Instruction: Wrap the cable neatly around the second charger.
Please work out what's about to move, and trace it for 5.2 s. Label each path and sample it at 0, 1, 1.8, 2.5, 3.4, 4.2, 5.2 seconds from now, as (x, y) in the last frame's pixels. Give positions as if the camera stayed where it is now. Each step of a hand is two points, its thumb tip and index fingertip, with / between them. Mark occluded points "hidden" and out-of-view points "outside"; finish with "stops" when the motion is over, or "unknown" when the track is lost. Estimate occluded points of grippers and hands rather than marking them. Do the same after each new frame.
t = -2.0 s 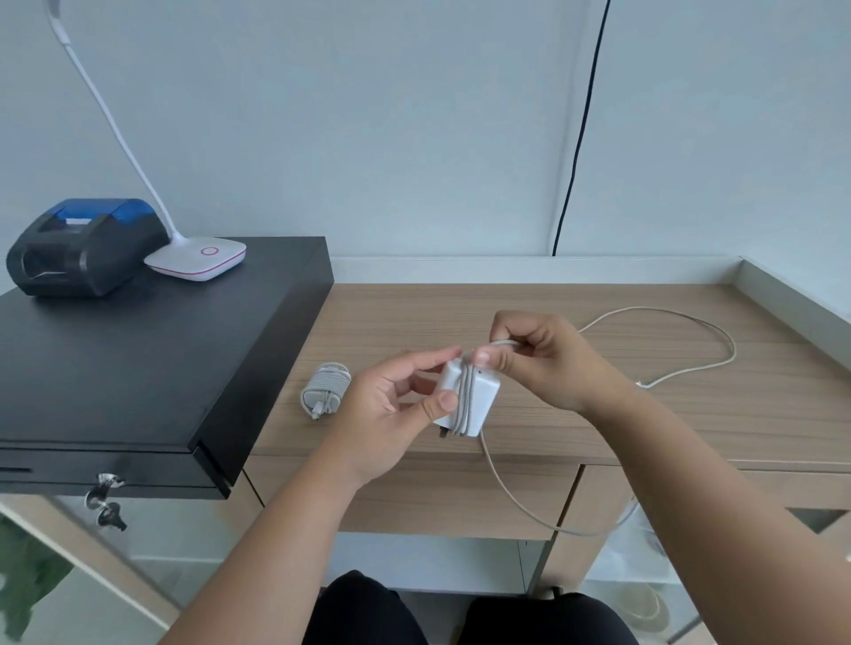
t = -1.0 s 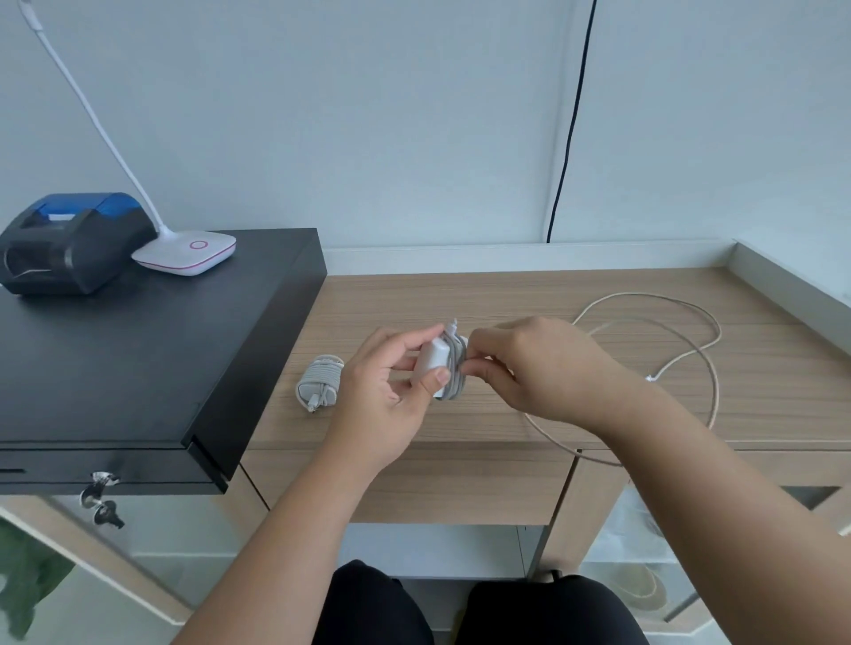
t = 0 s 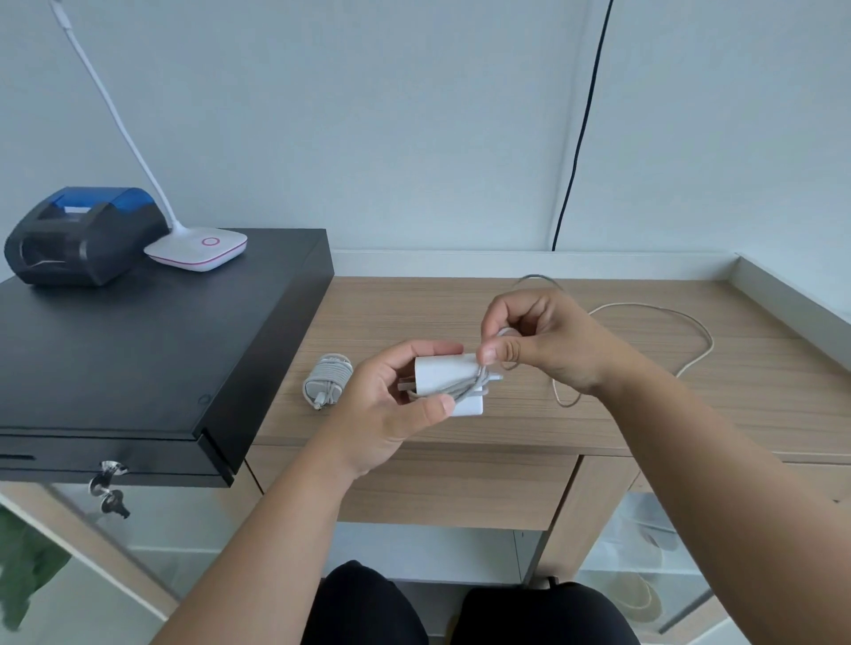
larger white charger with grey cable: (451, 383) (412, 318) (446, 327) (464, 362) (463, 357) (455, 339) (475, 331)
left hand: (453, 399)/(456, 353) (426, 330)/(413, 291) (456, 350)/(444, 302) (461, 378)/(473, 318) (464, 371)/(480, 312) (460, 355)/(451, 306) (476, 347)/(465, 300)
right hand: (476, 358)/(488, 351) (464, 365)/(448, 376) (470, 334)/(481, 371) (488, 325)/(489, 330) (480, 335)/(504, 346) (460, 382)/(476, 408) (479, 355)/(489, 387)

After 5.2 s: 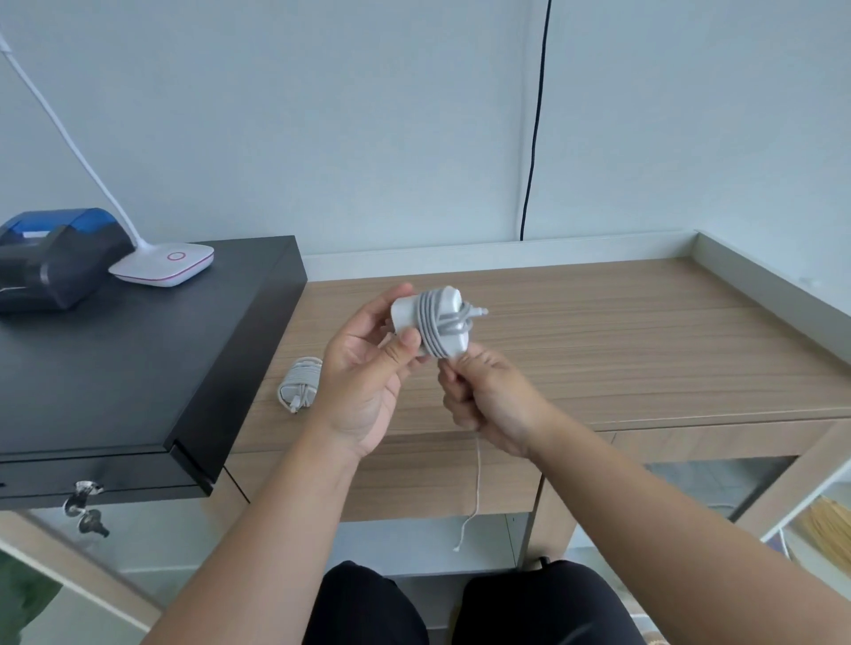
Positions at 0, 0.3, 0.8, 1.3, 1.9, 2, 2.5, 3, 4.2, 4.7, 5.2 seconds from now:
larger white charger with grey cable: (433, 322) (430, 331) (453, 386) (453, 335) (446, 364) (451, 372) (484, 372) (493, 366) (468, 363) (463, 377) (473, 367)
left hand: (429, 336)/(420, 292) (429, 339)/(411, 301) (451, 396)/(453, 344) (454, 351)/(432, 308) (451, 382)/(441, 330) (455, 390)/(450, 335) (467, 383)/(471, 332) (483, 375)/(481, 326) (462, 370)/(455, 327) (460, 391)/(457, 337) (464, 366)/(477, 353)
right hand: (444, 345)/(453, 375) (436, 372)/(449, 407) (455, 343)/(477, 358) (455, 364)/(460, 388) (474, 350)/(477, 365) (470, 347)/(478, 361) (489, 351)/(493, 376) (506, 338)/(506, 362) (481, 374)/(485, 382) (477, 362)/(486, 362) (494, 371)/(496, 373)

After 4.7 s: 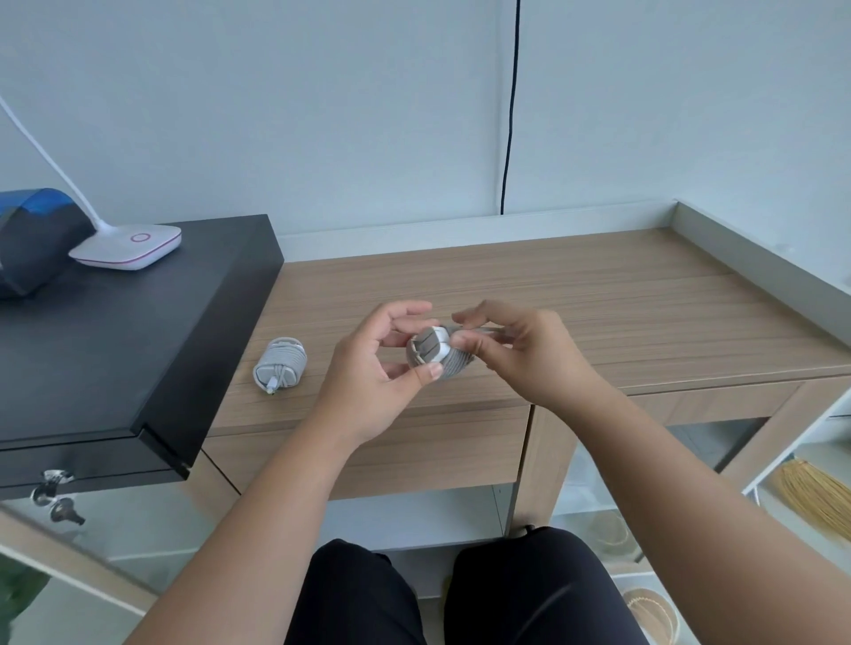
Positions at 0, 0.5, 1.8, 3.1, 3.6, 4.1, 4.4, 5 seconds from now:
larger white charger with grey cable: (440, 350) (449, 339) (445, 363) (429, 374) (434, 380) (431, 385) (440, 391) (451, 397)
left hand: (438, 365)/(432, 309) (440, 338)/(454, 326) (474, 397)/(442, 320) (439, 390)/(428, 344) (448, 407)/(438, 359) (443, 405)/(429, 357) (449, 411)/(439, 362) (465, 418)/(452, 370)
right hand: (454, 335)/(463, 334) (470, 343)/(472, 344) (468, 360)/(474, 352) (458, 352)/(456, 354) (461, 372)/(462, 374) (460, 386)/(441, 363) (468, 378)/(458, 365) (476, 384)/(477, 365)

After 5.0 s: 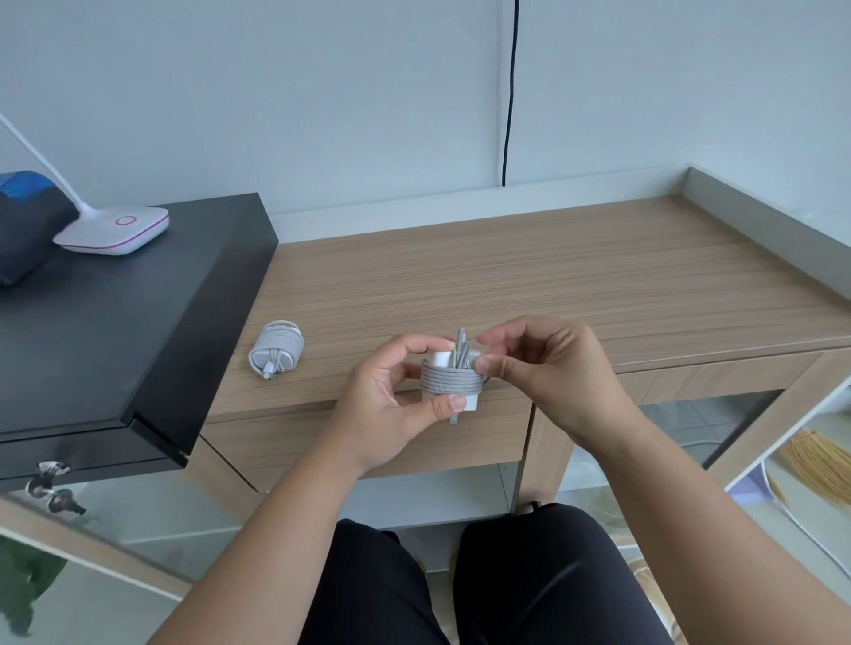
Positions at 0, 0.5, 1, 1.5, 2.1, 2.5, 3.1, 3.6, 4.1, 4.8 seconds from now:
larger white charger with grey cable: (452, 378) (460, 384) (459, 389) (460, 399) (458, 400) (461, 386) (460, 369) (435, 335) (378, 335) (374, 333)
left hand: (467, 399)/(452, 350) (464, 404)/(463, 355) (467, 409)/(467, 360) (468, 417)/(473, 367) (461, 420)/(465, 369) (468, 402)/(465, 355) (466, 384)/(458, 341) (439, 345)/(426, 308) (374, 366)/(359, 299) (360, 379)/(341, 336)
right hand: (478, 364)/(478, 344) (495, 361)/(536, 342) (498, 374)/(540, 366) (498, 384)/(539, 383) (495, 384)/(543, 369) (500, 368)/(541, 359) (498, 360)/(526, 318) (453, 372)/(452, 303) (394, 362)/(384, 310) (393, 363)/(396, 297)

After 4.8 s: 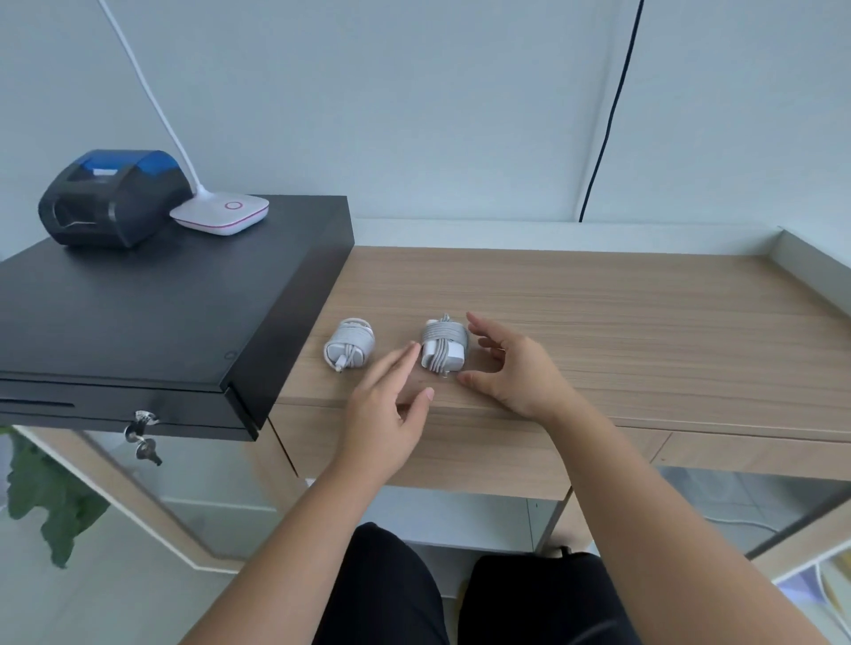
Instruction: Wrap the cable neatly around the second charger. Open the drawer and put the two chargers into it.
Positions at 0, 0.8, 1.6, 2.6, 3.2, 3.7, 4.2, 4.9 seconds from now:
larger white charger with grey cable: (444, 344) (444, 344) (444, 344) (444, 344) (444, 344) (444, 344) (445, 342) (496, 439)
smaller white charger with coiled cable: (350, 344) (350, 344) (350, 344) (350, 344) (350, 344) (354, 342) (358, 339) (416, 403)
wooden drawer with white interior: (432, 453) (432, 453) (425, 461) (427, 533) (407, 600) (434, 610) stops
left hand: (426, 386)/(415, 342) (392, 435)/(332, 447) (389, 455)/(327, 473) (438, 491)/(440, 503) (433, 576)/(436, 585) (397, 396)/(397, 338) (389, 367)/(368, 299) (429, 455)/(441, 383)
right hand: (459, 377)/(470, 313) (512, 416)/(504, 382) (517, 446)/(503, 401) (523, 499)/(517, 499) (540, 482)/(531, 476) (455, 362)/(469, 293) (429, 377)/(438, 300) (489, 495)/(482, 403)

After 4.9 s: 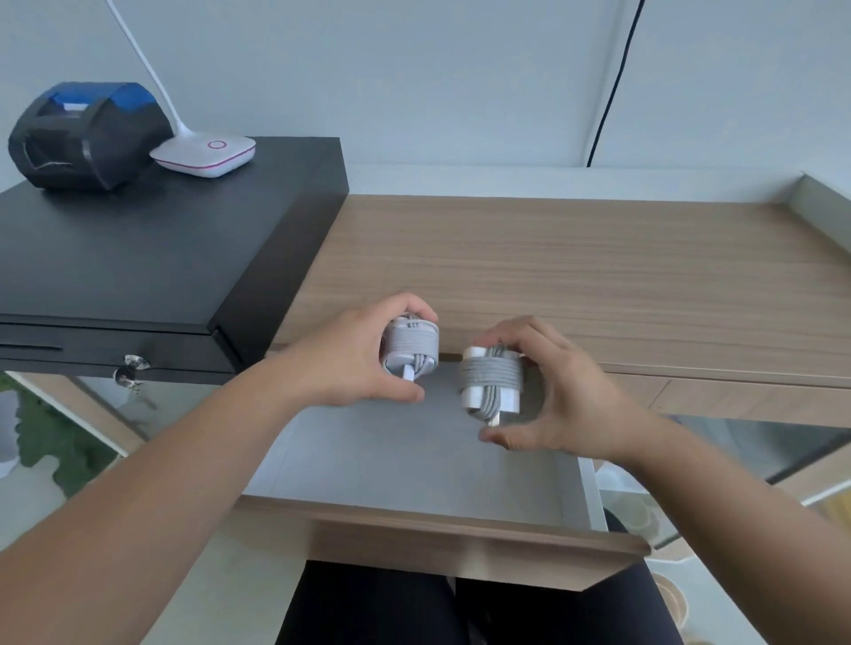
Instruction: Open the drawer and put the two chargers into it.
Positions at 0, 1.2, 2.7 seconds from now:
larger white charger with grey cable: (491, 383) (517, 491) (513, 377)
smaller white charger with coiled cable: (410, 347) (457, 483) (461, 375)
wooden drawer with white interior: (428, 543) (428, 543) (438, 422)
left hand: (423, 399)/(436, 327) (458, 525)/(472, 444) (445, 389)/(416, 339)
right hand: (483, 437)/(478, 348) (518, 522)/(508, 452) (535, 402)/(558, 352)

